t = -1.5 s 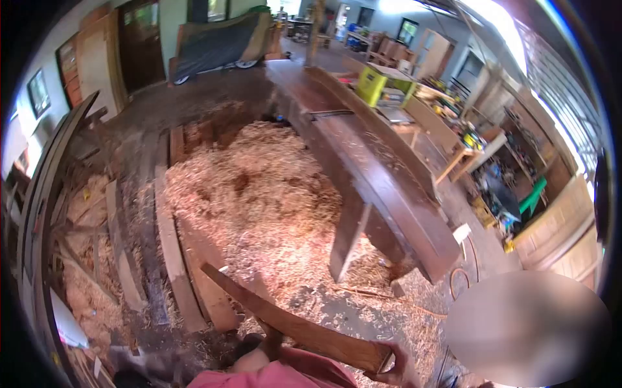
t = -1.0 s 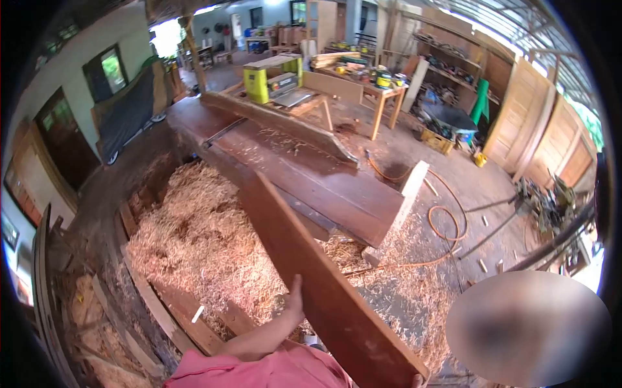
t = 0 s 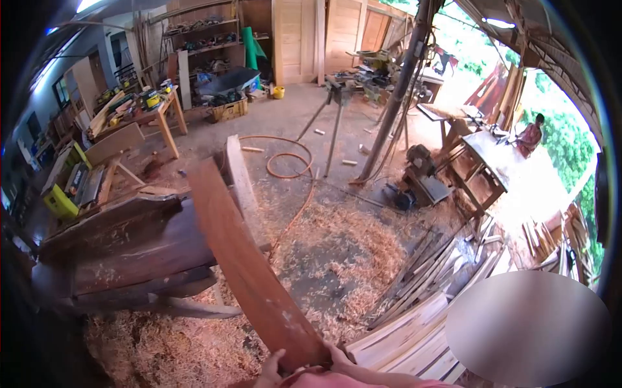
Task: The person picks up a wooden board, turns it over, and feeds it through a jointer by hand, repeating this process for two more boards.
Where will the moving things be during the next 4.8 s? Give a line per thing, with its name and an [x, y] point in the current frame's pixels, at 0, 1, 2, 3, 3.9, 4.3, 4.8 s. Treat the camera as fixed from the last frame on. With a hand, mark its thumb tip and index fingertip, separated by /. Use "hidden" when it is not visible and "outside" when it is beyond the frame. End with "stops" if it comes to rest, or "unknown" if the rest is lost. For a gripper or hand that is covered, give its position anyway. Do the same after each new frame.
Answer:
reddish-brown wooden board: [248, 276] [183, 246] [130, 225] [114, 239] [104, 237] stops
left hand: [282, 350]/[286, 346] [155, 284]/[142, 296] [135, 217]/[122, 223] unknown
right hand: [324, 341]/[315, 345] [248, 223]/[232, 211] [200, 219]/[193, 211] [166, 230]/[160, 220] [166, 230]/[161, 221] [163, 231]/[158, 222] [161, 232]/[157, 223]

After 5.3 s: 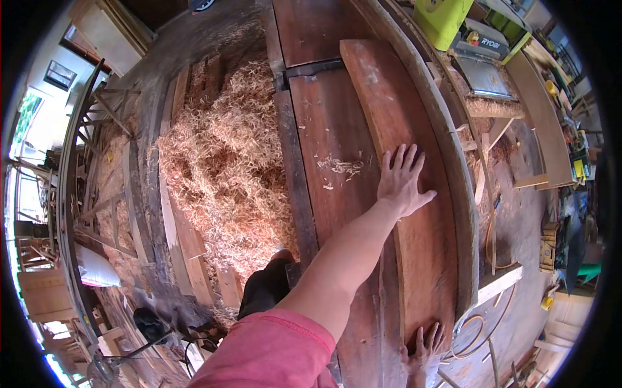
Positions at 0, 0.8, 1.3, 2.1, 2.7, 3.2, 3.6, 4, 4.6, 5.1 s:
reddish-brown wooden board: [414, 167] [407, 150] [392, 95] [356, 40] [366, 37] [358, 31] [356, 31] [353, 28] [350, 28] [340, 16]
left hand: [433, 192]/[420, 153] [429, 177]/[415, 138] [404, 118]/[392, 97] [304, 138]/[275, 126] [305, 137]/[277, 127] [306, 139]/[276, 127] [305, 140]/[275, 131] stops

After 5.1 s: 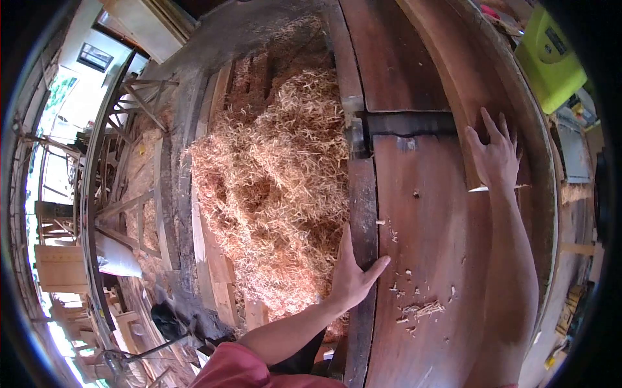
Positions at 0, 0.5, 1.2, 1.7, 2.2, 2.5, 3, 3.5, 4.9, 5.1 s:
reddish-brown wooden board: [459, 47] [463, 45] [451, 38] [443, 27] [435, 16] outside outside outside outside [439, 386]
left hand: [388, 259]/[344, 225] [387, 257]/[347, 224] [386, 258]/[346, 223] [385, 260]/[347, 225] [384, 265]/[345, 231] [389, 263]/[346, 229] [279, 134]/[285, 141] [306, 67]/[308, 76] outside outside
right hand: [469, 130]/[487, 108] [466, 117]/[482, 98] [460, 98]/[475, 80] unknown

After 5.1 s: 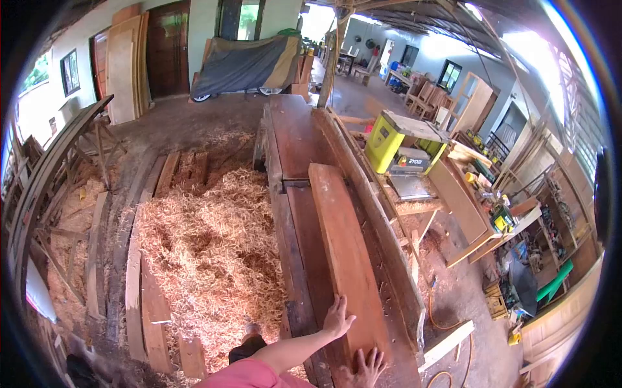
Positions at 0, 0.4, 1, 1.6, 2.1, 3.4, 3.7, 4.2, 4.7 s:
reddish-brown wooden board: [348, 254] [362, 237] [367, 222] [351, 202] [341, 180] [348, 171] [345, 167] [337, 159] [333, 156]
left hand: [355, 316]/[343, 294] [376, 298]/[368, 278] [386, 275]/[380, 258] [373, 244]/[368, 227] [359, 212]/[354, 196] [352, 198]/[348, 183] [350, 195]/[347, 180] [348, 189]/[344, 174] [345, 182]/[341, 169]
right hand: [345, 367]/[363, 350] [376, 341]/[386, 327] [371, 309]/[381, 293] [358, 272]/[369, 258] [346, 233]/[356, 221] [341, 213]/[351, 205] [339, 209]/[349, 201] [336, 202]/[346, 194] [333, 196]/[343, 188]

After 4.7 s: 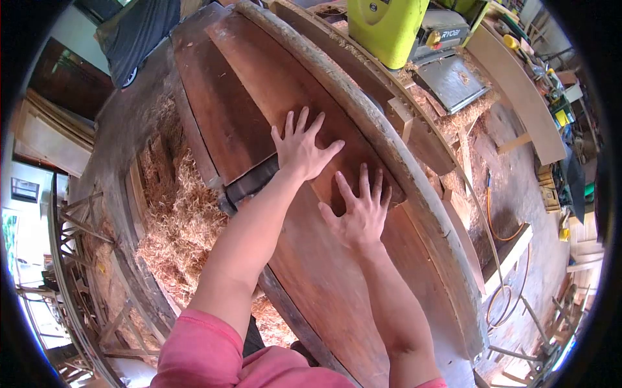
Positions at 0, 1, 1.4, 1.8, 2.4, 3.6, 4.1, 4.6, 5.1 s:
reddish-brown wooden board: [287, 95] [260, 80] [248, 80] [242, 74] [224, 62] [138, 120] [209, 258] [362, 375] outside
left hand: [339, 146]/[320, 113] [315, 299]/[312, 273] [316, 305]/[312, 282] [315, 306]/[313, 284] [312, 312]/[312, 289] [181, 227]/[183, 222] [310, 385]/[302, 359] [380, 387]/[340, 352] outside/[337, 365]
right hand: [324, 206]/[340, 173] [297, 163]/[311, 134] [288, 151]/[302, 122] [279, 139]/[294, 111] [267, 125]/[283, 98] [187, 253]/[178, 223] [318, 379]/[343, 375] unknown

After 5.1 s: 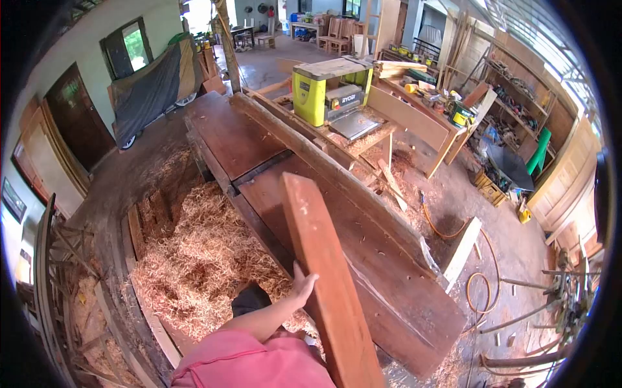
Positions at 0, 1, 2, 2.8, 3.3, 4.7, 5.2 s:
reddish-brown wooden board: [332, 286] hidden [316, 227] [298, 241] [295, 237] [284, 185] [265, 160]

